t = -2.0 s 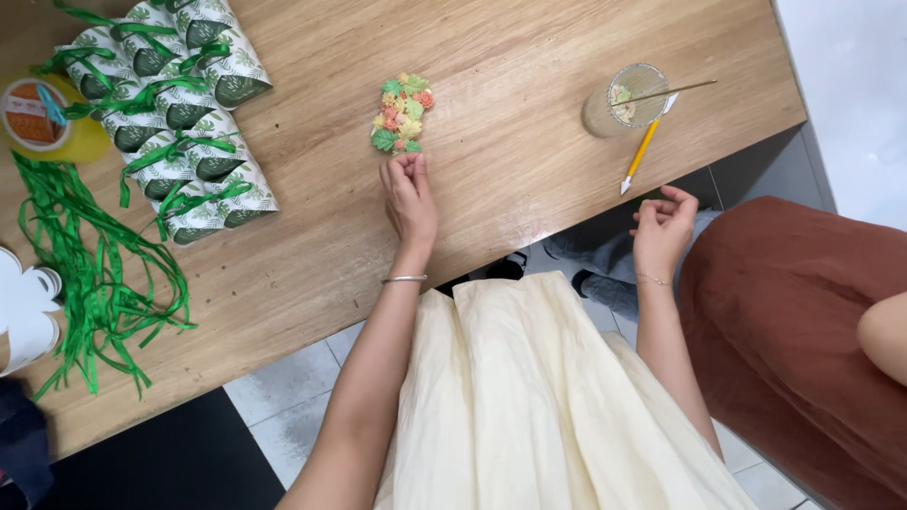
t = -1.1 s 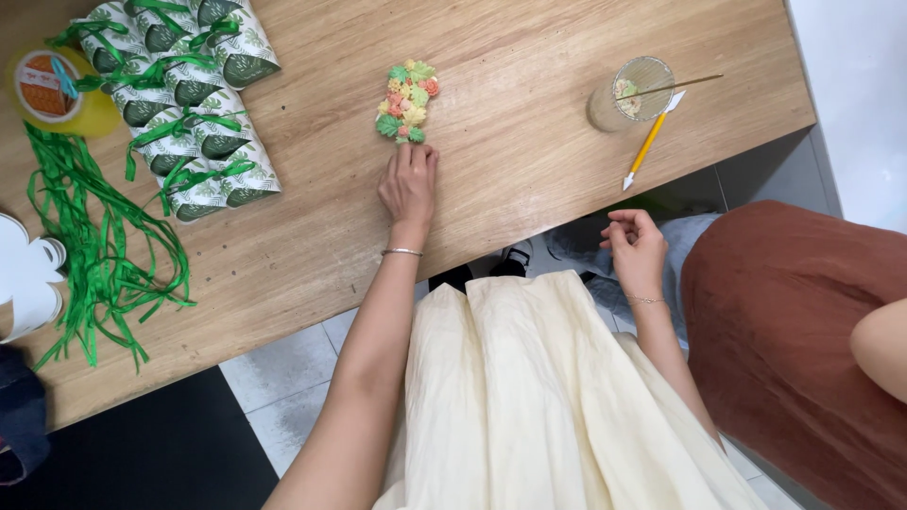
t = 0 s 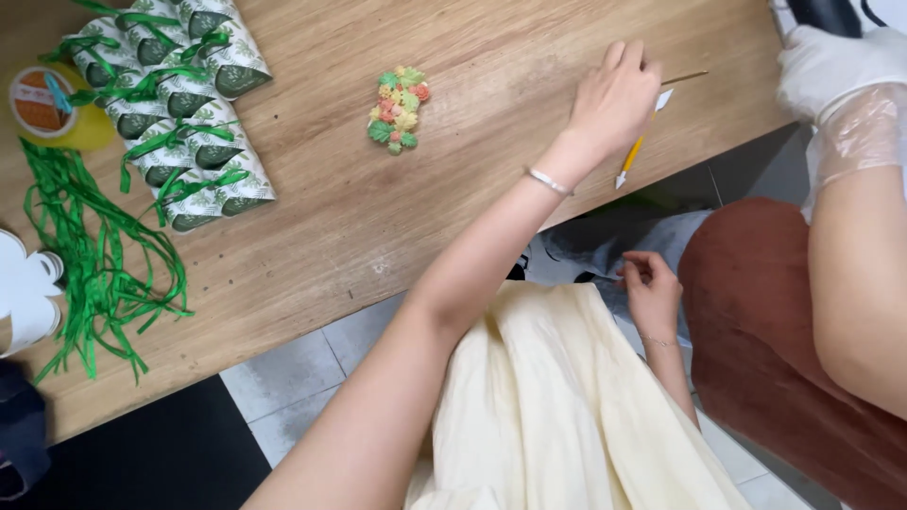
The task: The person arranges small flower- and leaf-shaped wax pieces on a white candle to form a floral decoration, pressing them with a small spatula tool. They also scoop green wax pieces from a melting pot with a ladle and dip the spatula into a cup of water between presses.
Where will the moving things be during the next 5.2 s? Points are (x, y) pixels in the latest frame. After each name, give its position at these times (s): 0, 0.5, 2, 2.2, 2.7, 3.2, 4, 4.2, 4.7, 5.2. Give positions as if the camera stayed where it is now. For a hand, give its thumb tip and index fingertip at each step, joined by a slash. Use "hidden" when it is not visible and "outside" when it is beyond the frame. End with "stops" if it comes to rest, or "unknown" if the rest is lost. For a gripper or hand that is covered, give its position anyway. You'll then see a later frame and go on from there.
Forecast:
white candle slab with wax flowers: (398, 109) (400, 116) (575, 127) (590, 133) (621, 131) (625, 138) (589, 161) (597, 167) (600, 187) (601, 188)
left hand: (632, 97)/(639, 82) (431, 143)/(363, 92) (603, 139)/(557, 65) (616, 119)/(569, 59) (515, 113)/(538, 97) (543, 161)/(563, 128) (542, 152)/(558, 129) (561, 170)/(571, 137) (582, 126)/(574, 117) (582, 129)/(568, 134)
right hand: (627, 263)/(624, 257) (599, 260)/(597, 253) (652, 132)/(587, 102) (671, 125)/(603, 110) (707, 120)/(627, 103) (703, 135)/(638, 117) (672, 153)/(606, 127) (671, 160)/(609, 131) (683, 171)/(616, 147) (675, 173)/(610, 150)

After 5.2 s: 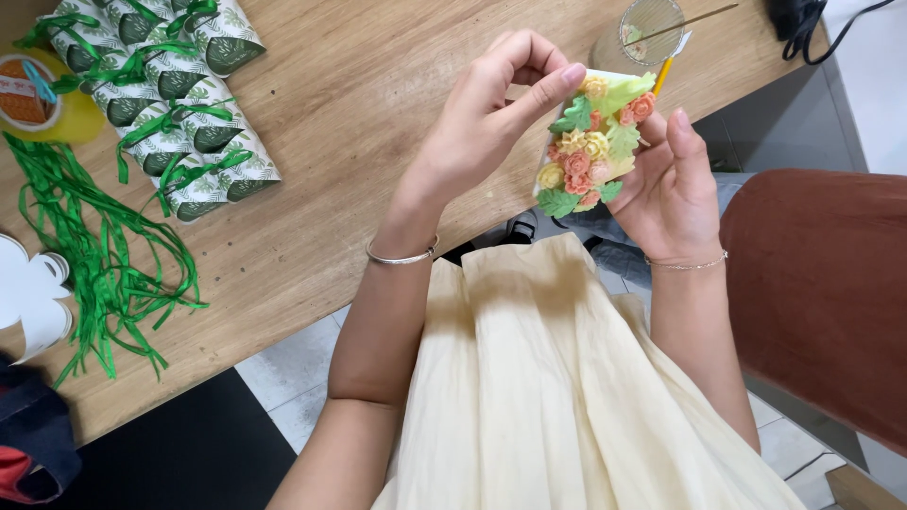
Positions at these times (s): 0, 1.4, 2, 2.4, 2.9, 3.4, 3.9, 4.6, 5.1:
white candle slab with wax flowers: (594, 140) (588, 135) (564, 126) (521, 99) (436, 109) (415, 104) (411, 106) (448, 82) (437, 79)
left hand: (576, 74)/(562, 82) (567, 103)/(551, 42) (494, 91)/(555, 86) (441, 91)/(499, 64) (364, 112)/(409, 84) (343, 108)/(382, 77) (348, 100)/(398, 74) (415, 82)/(476, 49) (400, 96)/(471, 43)
right hand: (687, 114)/(612, 95) (681, 99)/(599, 91) (661, 71)/(594, 88) (557, 151)/(561, 137) (508, 185)/(510, 163) (500, 183)/(507, 178) (592, 111)/(600, 115) (637, 50)/(631, 37) (492, 134)/(505, 109)

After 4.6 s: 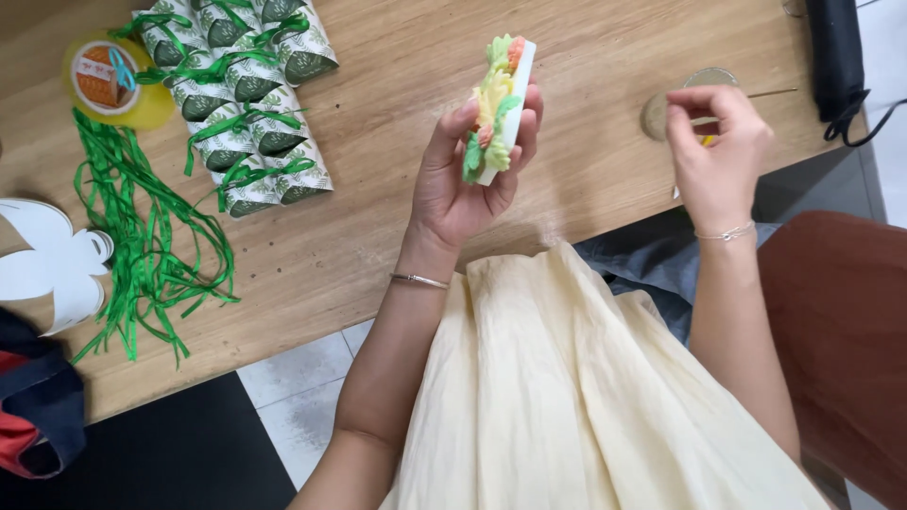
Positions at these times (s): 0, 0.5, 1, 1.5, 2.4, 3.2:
white candle slab with wax flowers: (499, 111) (491, 107) (516, 115) (518, 126) (563, 86) (571, 92)
yellow-handled spatula tool: (706, 142) (706, 142) (706, 142) (706, 142) (685, 142) (663, 156)
left hand: (469, 106)/(531, 84) (453, 117)/(528, 79) (480, 119)/(552, 88) (494, 126)/(539, 109) (541, 60)/(573, 60) (550, 64)/(572, 68)
right hand: (681, 107)/(678, 95) (536, 168)/(553, 146) (516, 164)/(527, 144) (698, 169)/(711, 155) (677, 149)/(695, 126) (628, 126)/(636, 107)

